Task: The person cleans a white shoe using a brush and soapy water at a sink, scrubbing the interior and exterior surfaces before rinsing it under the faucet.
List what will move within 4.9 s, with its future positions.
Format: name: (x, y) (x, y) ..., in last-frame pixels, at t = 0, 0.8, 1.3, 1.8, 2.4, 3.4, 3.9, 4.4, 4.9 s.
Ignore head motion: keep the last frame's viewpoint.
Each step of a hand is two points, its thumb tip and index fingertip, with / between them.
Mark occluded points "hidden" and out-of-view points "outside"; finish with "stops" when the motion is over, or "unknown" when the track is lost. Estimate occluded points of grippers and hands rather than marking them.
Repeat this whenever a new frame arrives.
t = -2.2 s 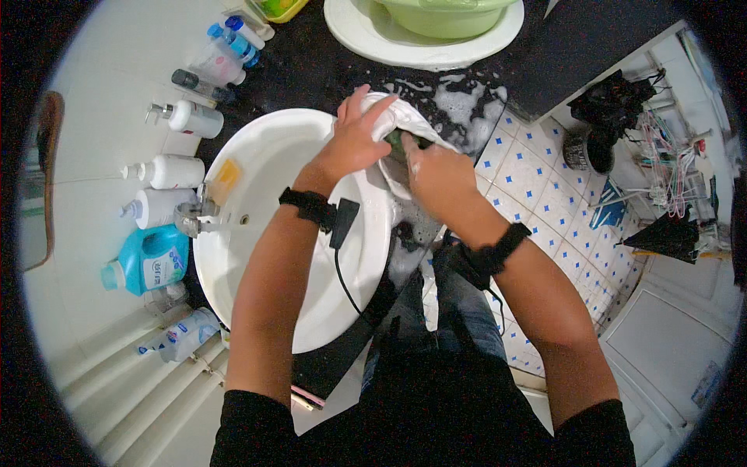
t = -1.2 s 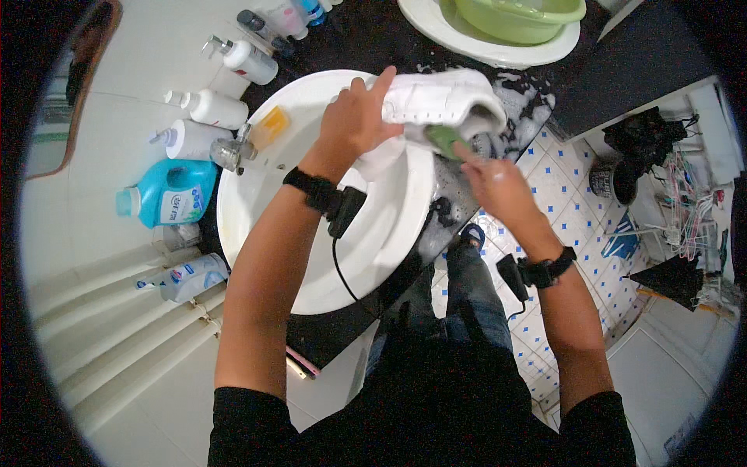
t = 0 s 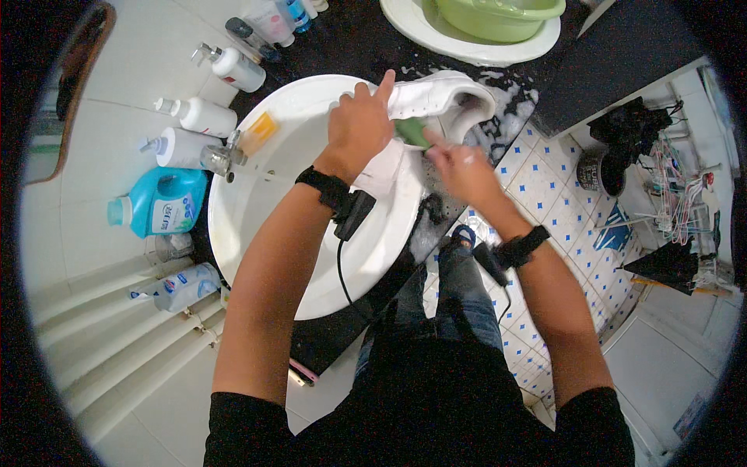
white shoe: (430, 107) (299, 205) (253, 240) (238, 246) (263, 226) (437, 118) (443, 124) (433, 115) (450, 115)
green scrub brush: (417, 134) (329, 112) (238, 99) (267, 110) (277, 124) (459, 144) (435, 155) (460, 125) (449, 134)
left hand: (388, 122)/(386, 75) (290, 236)/(265, 225) (259, 281)/(227, 273) (255, 290)/(215, 275) (271, 268)/(236, 256) (426, 138)/(408, 101) (421, 138)/(423, 98) (421, 126)/(413, 93) (428, 120)/(420, 89)
right hand: (434, 153)/(430, 135) (332, 140)/(340, 146) (246, 124)/(253, 133) (278, 120)/(277, 100) (295, 132)/(282, 116) (483, 154)/(465, 141) (456, 164)/(434, 153) (483, 136)/(463, 117) (474, 143)/(453, 128)

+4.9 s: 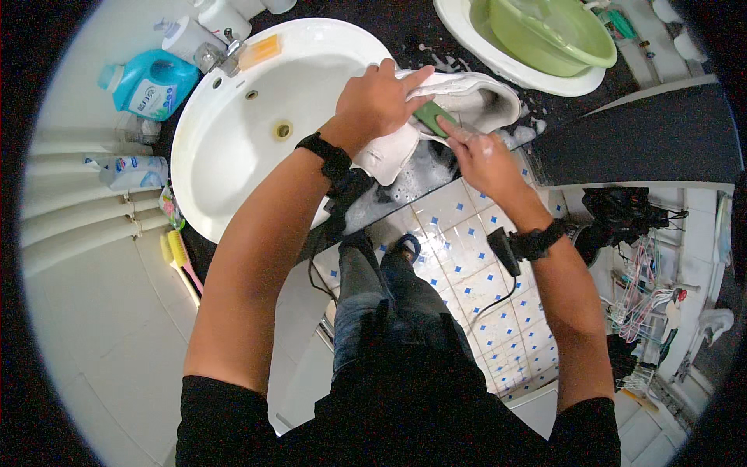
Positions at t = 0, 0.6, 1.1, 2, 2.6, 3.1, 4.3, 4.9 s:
white shoe: (446, 105) (468, 105) (476, 100) (493, 97) (490, 104) (481, 108) (490, 106) (488, 101)
green scrub brush: (435, 121) (439, 125) (454, 113) (470, 113) (464, 122) (477, 151) (472, 119) (485, 119)
left hand: (422, 101)/(428, 69) (426, 94)/(474, 73) (451, 88)/(489, 73) (469, 87)/(494, 72) (463, 98)/(495, 82) (459, 101)/(497, 88) (490, 100)/(497, 76) (486, 99)/(492, 72)
right hand: (457, 140)/(443, 118) (456, 146)/(449, 128) (470, 138)/(463, 118) (478, 141)/(476, 116) (474, 149)/(468, 125) (477, 174)/(475, 148) (479, 147)/(487, 124) (491, 145)/(498, 127)

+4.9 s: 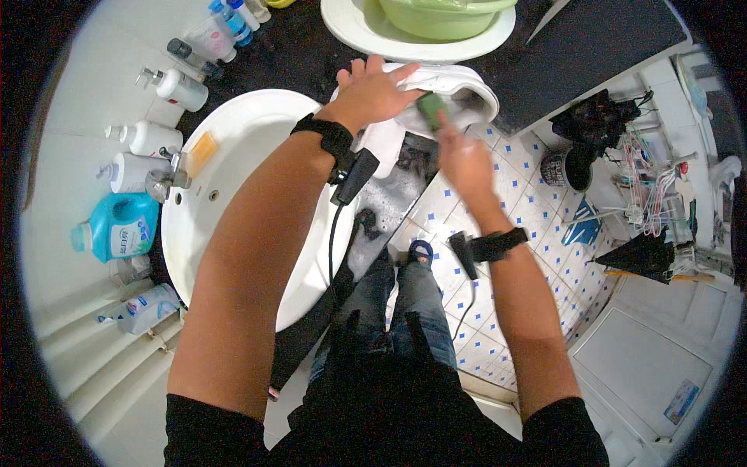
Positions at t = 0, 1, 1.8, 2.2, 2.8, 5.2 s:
green scrub brush: (434, 114) (451, 115) (439, 123) (395, 125) (402, 117) (448, 103)
left hand: (427, 96)/(420, 66) (415, 96)/(401, 72) (408, 113)/(417, 70) (400, 102)/(405, 65) (406, 96)/(405, 63) (417, 131)/(441, 86)
right hand: (451, 136)/(450, 116) (443, 140)/(443, 126) (422, 139)/(423, 132) (412, 138)/(409, 125) (421, 131)/(423, 110) (447, 124)/(455, 106)

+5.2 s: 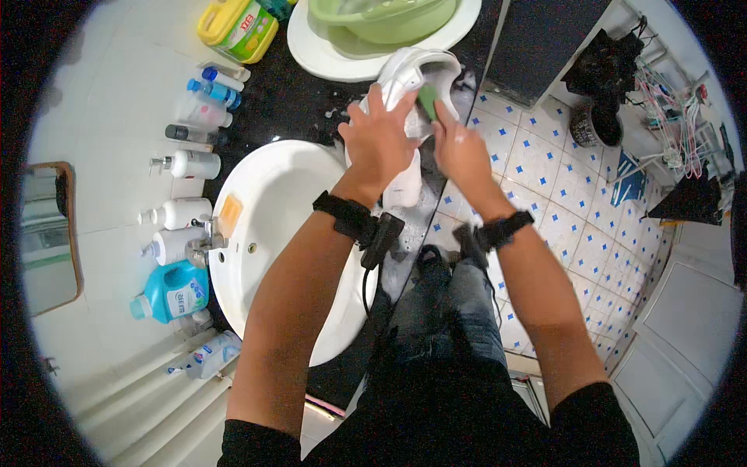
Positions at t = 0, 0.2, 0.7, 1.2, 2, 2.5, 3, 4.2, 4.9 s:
green scrub brush: (430, 105) (418, 125) (420, 133) (430, 121) (424, 110) (412, 114) (428, 103) (425, 120) (428, 109)
left hand: (408, 144)/(413, 92) (395, 144)/(404, 99) (406, 144)/(414, 101) (393, 150)/(413, 108) (371, 156)/(400, 97) (375, 153)/(400, 99) (383, 150)/(407, 103) (368, 155)/(393, 108) (377, 152)/(403, 102)
right hand: (436, 127)/(438, 105) (426, 146)/(429, 122) (422, 156)/(416, 139) (425, 155)/(417, 138) (423, 140)/(420, 121) (426, 130)/(420, 106) (433, 126)/(434, 102) (428, 139)/(430, 114) (436, 132)/(435, 107)

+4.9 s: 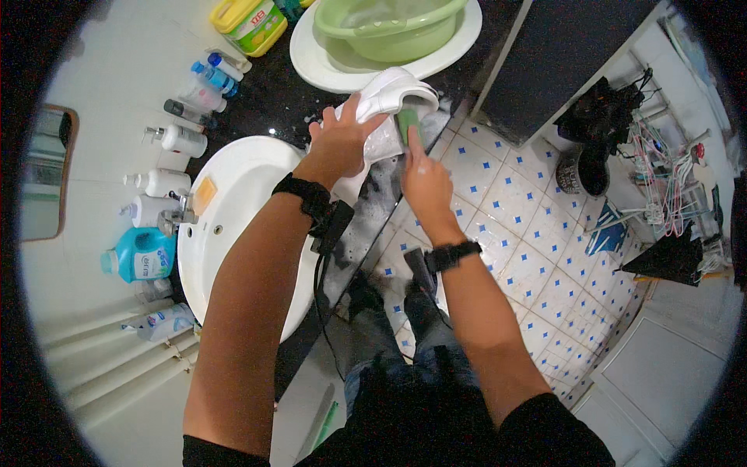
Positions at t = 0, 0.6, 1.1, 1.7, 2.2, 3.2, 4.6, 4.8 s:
green scrub brush: (409, 128) (415, 119) (417, 111) (409, 133) (419, 114) (413, 116) (386, 154) (409, 128)
left hand: (350, 161)/(385, 118) (354, 156)/(392, 115) (354, 155)/(389, 113) (348, 161)/(384, 113) (352, 161)/(388, 113) (351, 162)/(387, 113) (371, 148)/(396, 115) (370, 150)/(396, 116)
right hand: (410, 152)/(416, 127) (416, 136)/(418, 109) (414, 134)/(418, 110) (409, 152)/(412, 124) (417, 138)/(419, 115) (411, 142)/(418, 119) (401, 164)/(404, 153) (410, 155)/(405, 144)

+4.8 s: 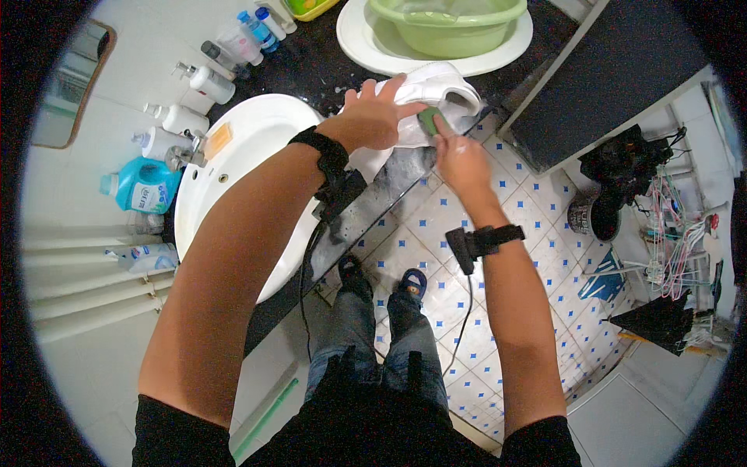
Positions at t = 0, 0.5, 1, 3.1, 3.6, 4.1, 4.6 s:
white shoe: (418, 107) (415, 103) (411, 105) (212, 171) (208, 180) (280, 180) (315, 135)
green scrub brush: (432, 123) (413, 124) (391, 131) (299, 115) (283, 121) (279, 126) (314, 138)
left hand: (388, 135)/(422, 109) (376, 122)/(415, 106) (376, 121)/(411, 101) (218, 197)/(192, 144) (208, 203)/(187, 154) (283, 197)/(254, 147) (330, 177)/(292, 141)
right hand: (427, 149)/(424, 138) (424, 139)/(423, 119) (409, 142)/(408, 125) (299, 139)/(298, 152) (287, 136)/(283, 153) (296, 161)/(296, 129) (313, 152)/(326, 137)

